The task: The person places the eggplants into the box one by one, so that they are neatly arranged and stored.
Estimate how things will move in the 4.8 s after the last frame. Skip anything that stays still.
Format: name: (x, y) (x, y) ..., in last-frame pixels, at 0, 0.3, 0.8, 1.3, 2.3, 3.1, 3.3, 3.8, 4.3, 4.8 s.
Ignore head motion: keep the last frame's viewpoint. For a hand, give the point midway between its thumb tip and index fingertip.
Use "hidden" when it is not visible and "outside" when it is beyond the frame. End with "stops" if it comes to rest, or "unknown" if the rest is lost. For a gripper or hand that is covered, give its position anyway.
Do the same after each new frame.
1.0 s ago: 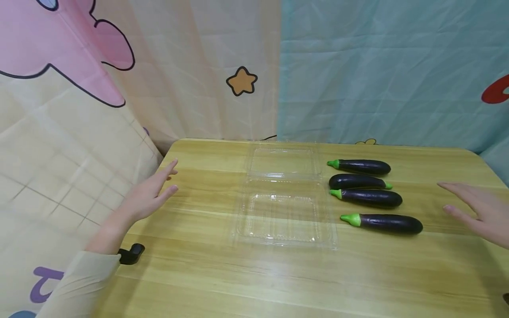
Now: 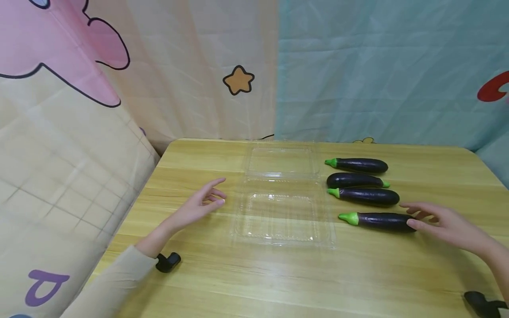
purple eggplant with green stem: (382, 221) (381, 221) (379, 221) (375, 215) (374, 204) (373, 198) (370, 197) (355, 196) (337, 194) (323, 193)
left hand: (222, 191) (229, 192) (236, 197) stops
right hand: (406, 214) (402, 220) (400, 222) (396, 217) (396, 207) (397, 199) (392, 198) (376, 197) (357, 194) (342, 193)

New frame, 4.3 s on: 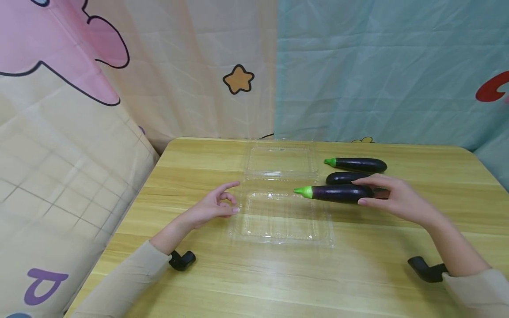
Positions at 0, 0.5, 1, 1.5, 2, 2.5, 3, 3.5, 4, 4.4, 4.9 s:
purple eggplant with green stem: (336, 193) (322, 192) (302, 192) (290, 191) (282, 192) (280, 196) stops
right hand: (357, 193) (341, 192) (321, 191) (307, 191) (296, 192) (292, 195) (292, 197) (293, 197) (294, 195) (298, 191) (320, 186)

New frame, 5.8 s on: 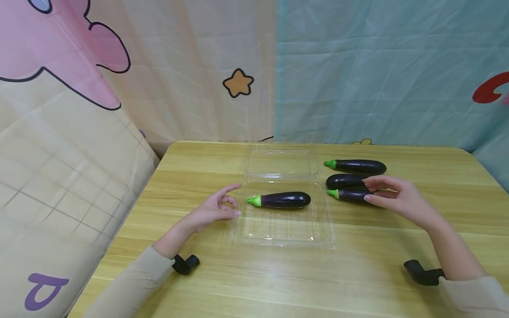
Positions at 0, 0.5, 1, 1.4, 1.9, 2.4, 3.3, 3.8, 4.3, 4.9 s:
right hand: (367, 191) (384, 193) (393, 194) (392, 194) (388, 193) (383, 194) (383, 195) (383, 195) (385, 195) (388, 192)

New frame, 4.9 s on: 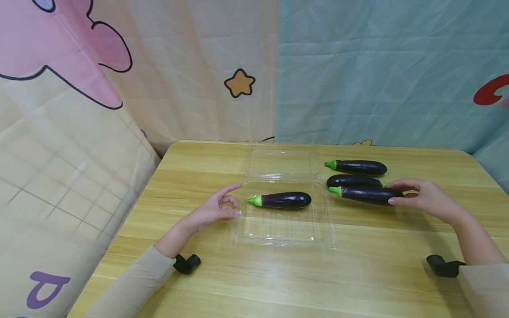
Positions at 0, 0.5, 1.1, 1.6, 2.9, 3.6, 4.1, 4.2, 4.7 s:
purple eggplant with green stem: (367, 194) (369, 192) (367, 190) (356, 189) (321, 195) (300, 198) (288, 202) (286, 203) (282, 208)
right hand: (389, 193) (392, 192) (389, 190) (377, 189) (339, 194) (319, 196) (306, 199) (304, 200) (297, 204)

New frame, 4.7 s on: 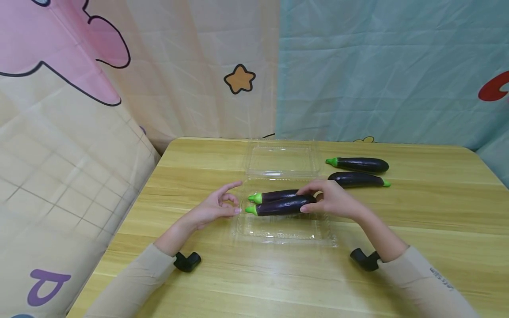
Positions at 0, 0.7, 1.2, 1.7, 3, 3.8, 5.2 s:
right hand: (298, 203) (294, 205) (293, 206) (294, 212) (300, 201) (336, 187) (373, 176)

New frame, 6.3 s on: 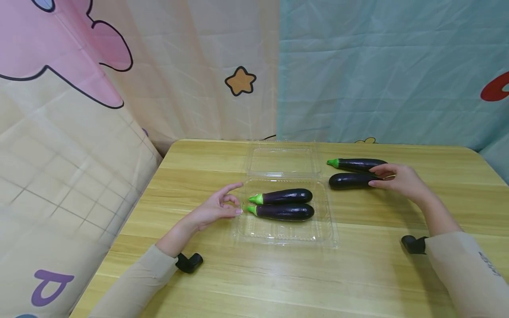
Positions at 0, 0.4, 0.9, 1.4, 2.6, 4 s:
purple eggplant with green stem: (358, 179) (358, 180) (357, 181) (356, 183) (361, 183) (338, 189)
right hand: (370, 177) (368, 178) (368, 181) (367, 186) (376, 188) (355, 194)

